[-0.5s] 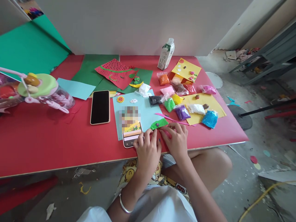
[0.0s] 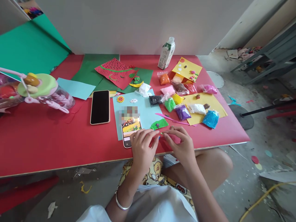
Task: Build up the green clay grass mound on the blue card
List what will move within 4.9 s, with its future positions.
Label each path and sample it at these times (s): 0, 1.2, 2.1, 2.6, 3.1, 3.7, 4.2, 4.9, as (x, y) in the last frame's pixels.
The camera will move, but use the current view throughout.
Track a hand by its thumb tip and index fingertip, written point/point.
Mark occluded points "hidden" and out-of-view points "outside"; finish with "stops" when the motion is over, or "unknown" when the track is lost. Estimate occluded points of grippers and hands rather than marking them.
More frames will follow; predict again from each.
tiny green clay strip: (161, 134) (165, 140) (165, 141) (159, 140) (159, 134) (155, 124) (160, 119) (158, 124)
left hand: (157, 135)/(160, 133) (162, 141)/(164, 137) (163, 142)/(165, 139) (157, 139)/(160, 139) (155, 134)/(157, 134) (154, 124)/(156, 127) (159, 120)/(160, 120) (156, 138)/(158, 135)
right hand: (165, 133)/(164, 133) (169, 139)/(167, 141) (167, 141)/(167, 144) (163, 141)/(161, 140) (163, 136)/(160, 134) (163, 134)/(157, 129) (164, 131)/(160, 129) (159, 124)/(159, 127)

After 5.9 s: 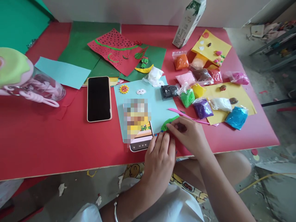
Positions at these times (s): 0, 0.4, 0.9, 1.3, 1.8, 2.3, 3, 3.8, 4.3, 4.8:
small green clay lump: (189, 127) (189, 127) (189, 127) (189, 127) (189, 127) hidden hidden (185, 139) (188, 140) (190, 139)
left hand: (170, 149)/(173, 139) (172, 149)/(173, 139) (171, 149)/(173, 138) (171, 150)/(173, 138) (171, 151)/(173, 138) (171, 151)/(174, 138) (171, 153)/(173, 139) (183, 143)/(187, 137) (187, 143)/(188, 143) (185, 144)/(190, 142)
right hand: (167, 125)/(171, 129) (177, 130)/(169, 127) (176, 132)/(166, 127) (177, 133)/(166, 126) (177, 136)/(166, 130) (176, 136)/(166, 129) (180, 137)/(170, 130) (188, 143)/(188, 134) (192, 144)/(191, 137) (196, 142)/(195, 137)

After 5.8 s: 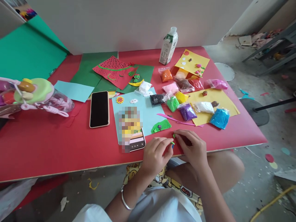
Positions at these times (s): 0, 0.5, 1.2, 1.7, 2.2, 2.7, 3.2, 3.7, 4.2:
left hand: (170, 144)/(175, 141) (170, 144)/(174, 140) (172, 143)/(173, 140) (171, 144)/(174, 139) (168, 143)/(174, 141) (169, 142)/(172, 137) (201, 167)/(192, 138) (194, 162)/(188, 136) (181, 151)/(188, 139)
right hand: (179, 135)/(174, 133) (173, 143)/(173, 143) (175, 140)/(173, 142) (175, 141)/(171, 144) (178, 140)/(171, 142) (175, 145)/(168, 138) (209, 128)/(188, 111) (207, 123)/(183, 108) (206, 125)/(178, 114)

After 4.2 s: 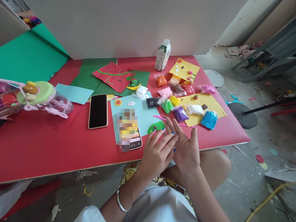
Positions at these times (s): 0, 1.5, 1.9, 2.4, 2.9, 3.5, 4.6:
tiny green clay strip: hidden hidden hidden (183, 147) (165, 138) (156, 131) (151, 128)
left hand: (174, 149)/(180, 137) (183, 156)/(185, 142) (185, 160)/(181, 142) (180, 158)/(183, 147) (166, 140)/(164, 136) (156, 144)/(156, 137) (158, 150)/(161, 141)
right hand: (196, 125)/(171, 116) (204, 123)/(184, 114) (205, 126)/(187, 112) (206, 125)/(188, 113) (183, 121)/(173, 120) (157, 130)/(158, 131) (152, 128)/(154, 129)

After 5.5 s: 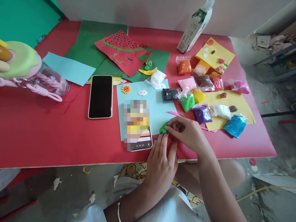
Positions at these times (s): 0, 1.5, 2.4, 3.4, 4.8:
right hand: (167, 128)/(169, 128) (167, 129)/(169, 129) (175, 123)/(172, 123) (176, 138)/(166, 128) (177, 139)/(168, 132)

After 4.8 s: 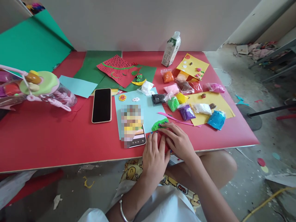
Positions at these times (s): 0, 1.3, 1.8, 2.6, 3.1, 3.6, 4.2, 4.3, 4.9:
pink plastic sculpting tool: (173, 118) (173, 118) (173, 118) (173, 118) (166, 115) (166, 113) (165, 113) (166, 112) (177, 122)
left hand: (166, 148)/(163, 136) (167, 149)/(163, 135) (166, 147)/(164, 137) (166, 148)/(166, 138) (166, 148)/(167, 140) (172, 146)/(173, 135) (173, 145)/(173, 133) (170, 146)/(171, 135) (168, 151)/(166, 138)
right hand: (166, 135)/(158, 130) (166, 135)/(158, 128) (167, 134)/(159, 129) (174, 121)/(171, 117) (173, 117)/(171, 117) (173, 118)/(170, 115) (171, 118)/(167, 112) (172, 118)/(167, 110) (176, 124)/(169, 124)

